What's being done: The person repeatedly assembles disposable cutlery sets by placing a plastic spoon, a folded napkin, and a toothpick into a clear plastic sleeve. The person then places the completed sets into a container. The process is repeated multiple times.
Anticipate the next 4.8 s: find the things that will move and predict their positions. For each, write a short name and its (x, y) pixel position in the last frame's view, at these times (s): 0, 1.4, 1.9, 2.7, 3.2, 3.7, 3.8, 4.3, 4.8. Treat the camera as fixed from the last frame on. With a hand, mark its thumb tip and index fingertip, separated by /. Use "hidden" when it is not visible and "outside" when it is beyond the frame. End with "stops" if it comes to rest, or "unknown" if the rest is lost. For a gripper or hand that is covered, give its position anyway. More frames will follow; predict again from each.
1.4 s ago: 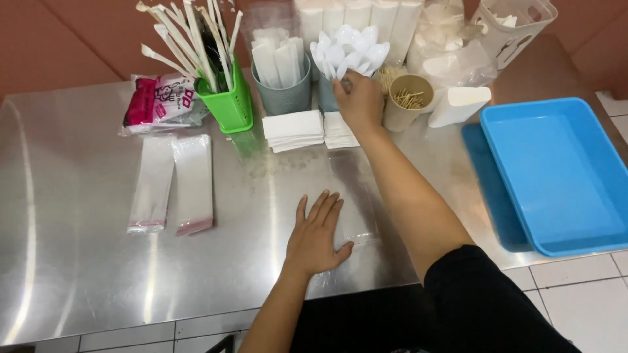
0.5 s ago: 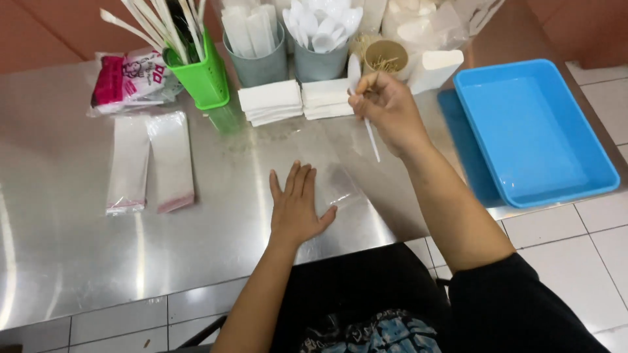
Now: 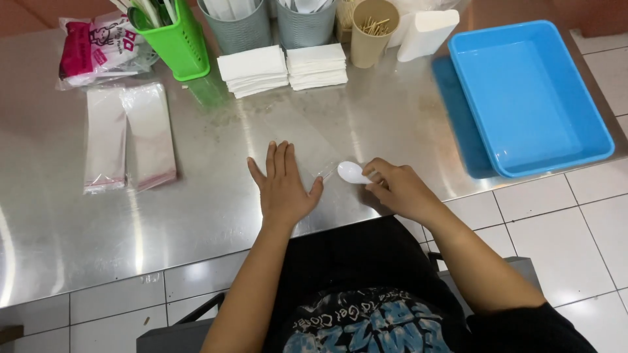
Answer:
white plastic spoon: (371, 179) (349, 176) (352, 176) (344, 115) (321, 128) (317, 154) (317, 157) (318, 161) (318, 165)
clear plastic sleeve: (304, 144) (304, 144) (304, 144) (323, 148) (316, 138) (318, 175) (318, 175) (318, 166) (316, 163)
left hand: (321, 178)/(291, 148) (325, 177)/(283, 146) (326, 176)/(285, 148) (339, 219)/(323, 196) (340, 234)/(332, 208) (339, 242)/(330, 210) (341, 242)/(331, 209) (336, 241)/(327, 215) (333, 238)/(324, 217)
right hand: (370, 185)/(363, 174) (351, 182)/(343, 170) (373, 188)/(372, 180) (362, 98)/(364, 84) (330, 95)/(325, 86) (315, 114)/(313, 111) (315, 125)/(313, 115) (313, 127)/(313, 120) (309, 130)/(313, 122)

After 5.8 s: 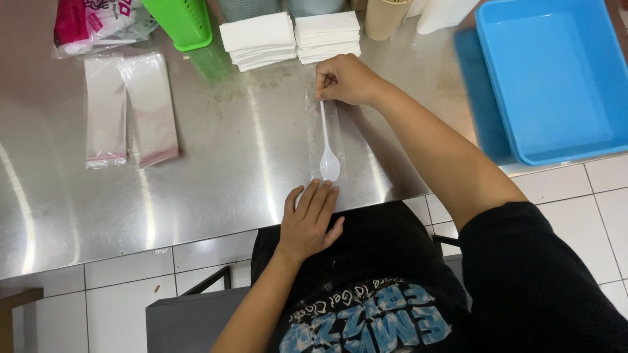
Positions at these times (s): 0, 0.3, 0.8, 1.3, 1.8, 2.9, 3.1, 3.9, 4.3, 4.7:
folded white napkin: (327, 24) (327, 24) (327, 24) (327, 24) (327, 24) (327, 24) (327, 24) (327, 24) (322, 31) (327, 9)
left hand: (344, 215)/(337, 190) (349, 202)/(337, 171) (354, 188)/(347, 159) (343, 165)/(346, 154) (344, 154)/(346, 144) (342, 154)/(348, 143) (342, 156)/(347, 145) (341, 161)/(346, 151) (340, 161)/(344, 151) (334, 153)/(340, 134)
right hand: (318, 100)/(323, 96) (327, 94)/(327, 92) (328, 108)/(325, 89) (367, 86)/(372, 74) (392, 53)/(392, 55) outside outside (335, 22)/(340, 23) (333, 26)/(335, 30) (342, 5)/(340, 2)

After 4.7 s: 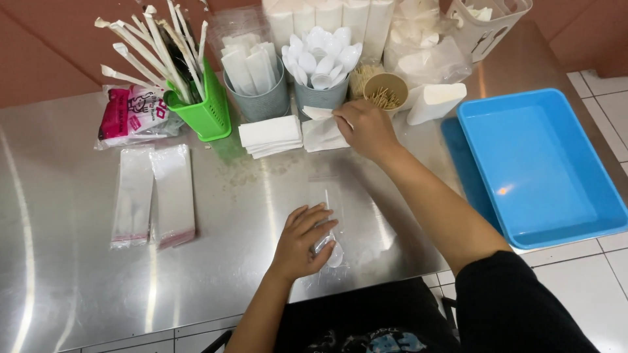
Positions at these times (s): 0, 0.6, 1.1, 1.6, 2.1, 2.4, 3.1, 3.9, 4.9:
folded white napkin: (269, 130) (269, 130) (269, 130) (269, 130) (269, 130) (269, 130) (276, 125) (268, 128) (309, 176)
folded white napkin: (326, 118) (319, 114) (329, 117) (331, 118) (337, 118) (341, 117) (331, 119) stops
left hand: (333, 241)/(339, 223) (315, 152)/(293, 131) (313, 111)/(305, 108) (308, 112)/(310, 114) (313, 115)/(313, 113) (316, 120)/(315, 117) (246, 122)/(249, 118) (238, 123)/(240, 116) (272, 153)/(278, 149)
right hand: (338, 117)/(336, 115) (335, 111)/(334, 110) (329, 129)/(330, 129) (330, 133)/(331, 133) (356, 134)/(362, 121) (355, 123)/(372, 95) (289, 109)/(285, 108) (281, 114)/(280, 113) (306, 182)/(321, 141)

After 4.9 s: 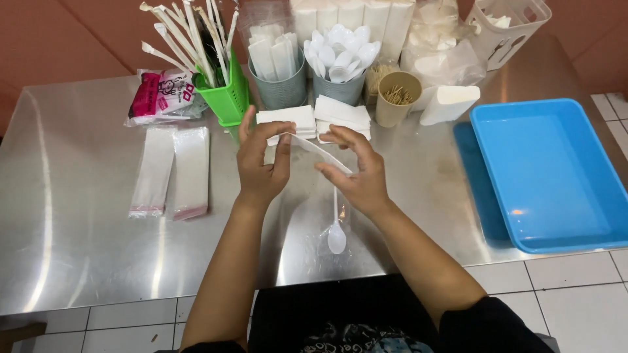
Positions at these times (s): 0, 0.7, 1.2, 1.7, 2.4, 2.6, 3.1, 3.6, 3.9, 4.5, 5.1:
white plastic spoon: (336, 216) (343, 212) (350, 200) (352, 202) (344, 197) (344, 197) (346, 201) (343, 200) (342, 202) (338, 190) (329, 184)
clear plastic sleeve: (336, 211) (344, 201) (357, 194) (358, 194) (351, 195) (351, 194) (351, 198) (348, 199) (347, 199) (345, 187) (337, 182)
folded white napkin: (320, 153) (398, 179) (411, 156) (390, 168) (388, 188) (386, 189) (371, 196) (355, 197) (351, 197) (343, 185) (330, 181)
left hand: (287, 132)/(293, 128) (354, 238)/(334, 204) (348, 229)/(347, 191) (347, 231)/(352, 194) (329, 221)/(315, 195) (331, 221)/(315, 194) (330, 221)/(316, 193) (328, 220)/(315, 193) (329, 219)/(315, 192) (323, 210)/(307, 185) (319, 184)/(314, 173)
right hand: (316, 164)/(334, 126) (408, 179)/(407, 173) (423, 153)/(418, 148) (401, 162)/(398, 159) (408, 188)/(406, 188) (406, 189)/(409, 188) (395, 191)/(394, 186) (381, 196)/(380, 187) (378, 200)/(377, 192) (377, 185)/(376, 184) (382, 163)/(384, 166)

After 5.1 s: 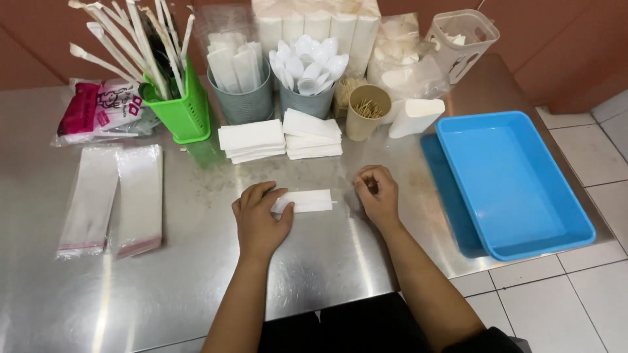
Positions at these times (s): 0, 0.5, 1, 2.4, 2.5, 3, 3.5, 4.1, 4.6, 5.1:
white plastic spoon: (302, 204) (298, 204) (298, 204) (304, 199) (304, 199) (306, 200) (317, 195) (311, 185) (318, 186) (310, 182)
clear plastic sleeve: (310, 201) (305, 202) (305, 202) (314, 198) (314, 198) (313, 199) (323, 189) (319, 176) (326, 177) (316, 170)
folded white napkin: (303, 201) (300, 203) (300, 203) (308, 198) (308, 198) (308, 199) (317, 188) (316, 178) (321, 179) (311, 176)
wooden toothpick: hidden hidden (372, 158) (345, 201) (342, 201) (332, 205) hidden hidden hidden hidden
left hand: (291, 205)/(285, 192) (289, 204)/(283, 191) (277, 199)/(279, 189) (290, 208)/(273, 189) (290, 208)/(273, 190) (292, 212)/(276, 189) (286, 201)/(282, 198) (284, 195)/(284, 193) (293, 194)/(288, 186) (298, 198)/(296, 192)
right hand: (356, 178)/(359, 182) (377, 105)/(377, 95) (377, 158)/(378, 154) (353, 200)/(358, 190) (351, 201)/(355, 188) (343, 204)/(340, 178) (354, 186)/(357, 173) (347, 180)/(384, 151) (326, 189)/(326, 182) (318, 191)/(316, 184)

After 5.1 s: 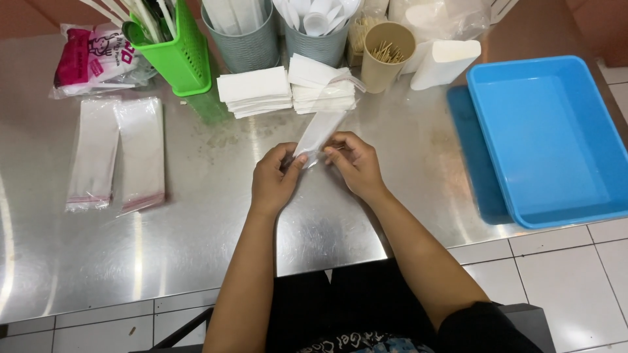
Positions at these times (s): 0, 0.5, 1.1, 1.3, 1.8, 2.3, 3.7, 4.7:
white plastic spoon: (319, 137) (324, 147) (285, 59) hidden hidden hidden hidden hidden
clear plastic sleeve: (325, 124) (327, 134) (282, 49) outside (212, 8) outside hidden hidden
folded white napkin: (320, 131) (323, 136) (280, 52) outside (210, 9) outside hidden hidden
left hand: (305, 155)/(303, 149) (313, 163)/(312, 160) (265, 143)/(258, 127) (261, 141)/(260, 129) (263, 144)/(265, 134) (263, 144)/(266, 135) (156, 211)/(147, 181) (139, 216)/(132, 217)
right hand: (327, 148)/(325, 140) (325, 152)/(328, 150) (285, 36)/(294, 37) outside (214, 4)/outside outside (334, 164)/(343, 169) (333, 164)/(344, 171)

